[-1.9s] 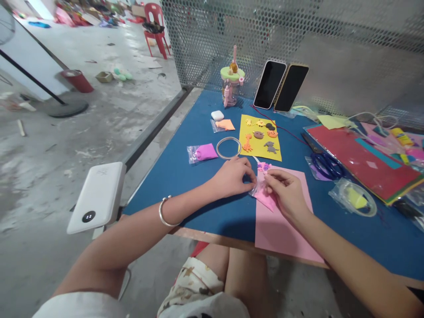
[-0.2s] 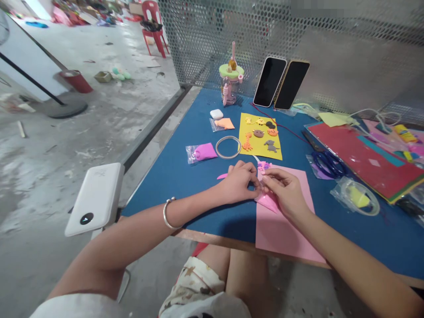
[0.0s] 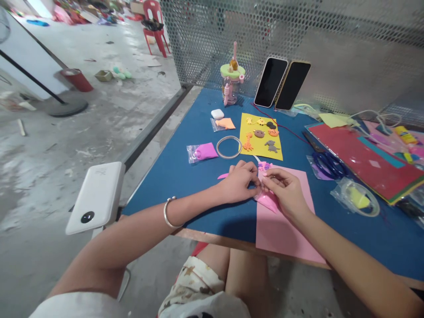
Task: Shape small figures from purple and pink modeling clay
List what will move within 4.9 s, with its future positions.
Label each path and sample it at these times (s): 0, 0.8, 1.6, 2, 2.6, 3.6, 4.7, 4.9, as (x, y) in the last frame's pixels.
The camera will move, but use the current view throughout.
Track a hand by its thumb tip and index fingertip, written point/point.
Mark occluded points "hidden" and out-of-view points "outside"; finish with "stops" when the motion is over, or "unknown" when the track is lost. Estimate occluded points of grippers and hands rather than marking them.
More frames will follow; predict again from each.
small piece of pink clay: (264, 174) (269, 172) (271, 171) (272, 170) stops
left hand: (261, 191)/(258, 190) (264, 166)/(263, 166) (259, 172)/(271, 168) (258, 172)/(270, 168) (259, 173)/(271, 167) (261, 174)/(272, 170) (263, 176)/(275, 170) (258, 174)/(270, 171)
right hand: (262, 180)/(264, 177) (269, 176)/(271, 175) (271, 176)/(271, 175) (273, 175)/(273, 172) (274, 175)/(273, 173) (275, 173)/(275, 170) stops

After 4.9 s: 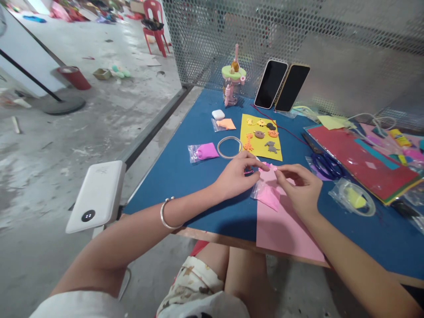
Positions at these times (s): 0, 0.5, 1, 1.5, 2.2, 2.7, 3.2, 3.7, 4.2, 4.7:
small piece of pink clay: (274, 168) (268, 173) (267, 174) (267, 175) (273, 171) (272, 172) (271, 173) (270, 173) (266, 175) (265, 175)
left hand: (259, 173)/(270, 171) (256, 191)/(259, 189) (265, 193)/(264, 192) (267, 196)/(263, 193) (265, 169)/(267, 167) (264, 171)/(270, 171) (261, 170)/(270, 172) (264, 170)/(269, 171) (264, 173)/(264, 173) (263, 174)/(263, 174)
right hand: (276, 174)/(277, 171) (266, 178)/(268, 178) (267, 177)/(268, 177) (266, 178)/(268, 178) (272, 175)/(274, 174) (270, 177)/(271, 177) (271, 176)/(272, 178) (269, 177)/(270, 178) (267, 180)/(266, 179) (266, 180)/(266, 179)

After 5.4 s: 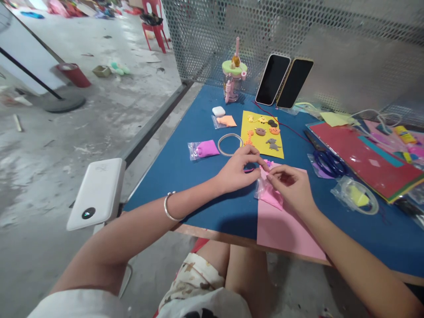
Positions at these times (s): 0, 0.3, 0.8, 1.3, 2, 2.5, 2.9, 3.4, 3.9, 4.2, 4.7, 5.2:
left hand: (258, 169)/(269, 172) (259, 170)/(270, 172) (261, 171)/(274, 170) (262, 171)/(276, 167) (254, 173)/(259, 175) (263, 189)/(265, 187) (264, 191)/(263, 190) (263, 189)/(264, 188) (264, 188)/(264, 187) (263, 169)/(263, 167) (264, 172)/(271, 169) (264, 171)/(273, 169)
right hand: (268, 177)/(268, 177) (267, 176)/(268, 176) (274, 172)/(277, 169) (278, 172)/(279, 170) (273, 174)/(276, 173) (269, 172)/(271, 172) (267, 174)/(270, 174) (269, 173)/(272, 173) (269, 173)/(271, 172) (270, 174)/(273, 173) stops

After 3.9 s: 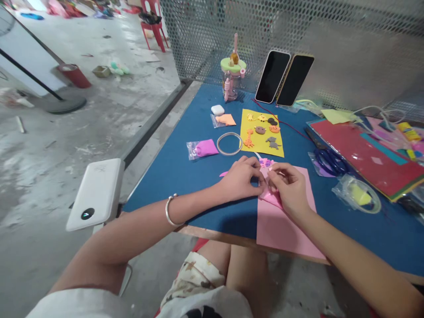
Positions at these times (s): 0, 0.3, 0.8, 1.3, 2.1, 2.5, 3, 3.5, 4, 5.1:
left hand: (264, 188)/(264, 186) (263, 168)/(262, 166) (264, 171)/(271, 168) (263, 171)/(273, 168) (263, 171)/(273, 169) (264, 173)/(276, 168) (264, 173)/(276, 168) (257, 185)/(258, 185) (262, 187)/(265, 188) (264, 188)/(263, 189)

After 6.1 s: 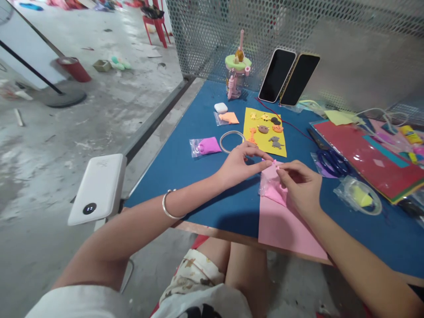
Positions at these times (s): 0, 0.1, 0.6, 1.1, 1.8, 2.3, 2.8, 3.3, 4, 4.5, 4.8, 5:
left hand: (272, 163)/(272, 161) (273, 164)/(273, 162) (278, 170)/(274, 160) (276, 178)/(274, 167) (277, 180)/(273, 171) (275, 176)/(274, 170) (278, 172)/(278, 166) (279, 174)/(280, 169) (259, 177)/(260, 176) (264, 188)/(266, 187) stops

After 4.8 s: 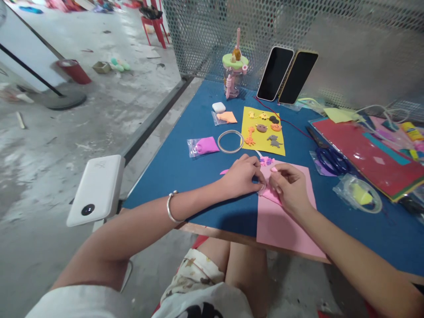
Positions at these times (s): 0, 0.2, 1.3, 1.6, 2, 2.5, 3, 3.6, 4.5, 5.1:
small piece of pink clay: (274, 169) (274, 170) (273, 169) (275, 170) (279, 165) (280, 164) (280, 164) (281, 164) (282, 163) (274, 164)
left hand: (263, 186)/(265, 186) (264, 186)/(265, 186) (265, 187)/(264, 185) (266, 186)/(264, 186) (271, 165)/(269, 165) (270, 167)/(276, 163) (269, 168)/(278, 164) (268, 170)/(279, 163) (257, 173)/(261, 173) (261, 185)/(263, 185)
right hand: (271, 173)/(272, 172) (270, 173)/(272, 173) (269, 174)/(271, 173) (271, 174)/(273, 173) (277, 170)/(279, 168) (278, 168)/(280, 167) (280, 169)/(281, 166) (281, 167)/(282, 166) (279, 167)/(281, 165) (272, 169)/(274, 167)

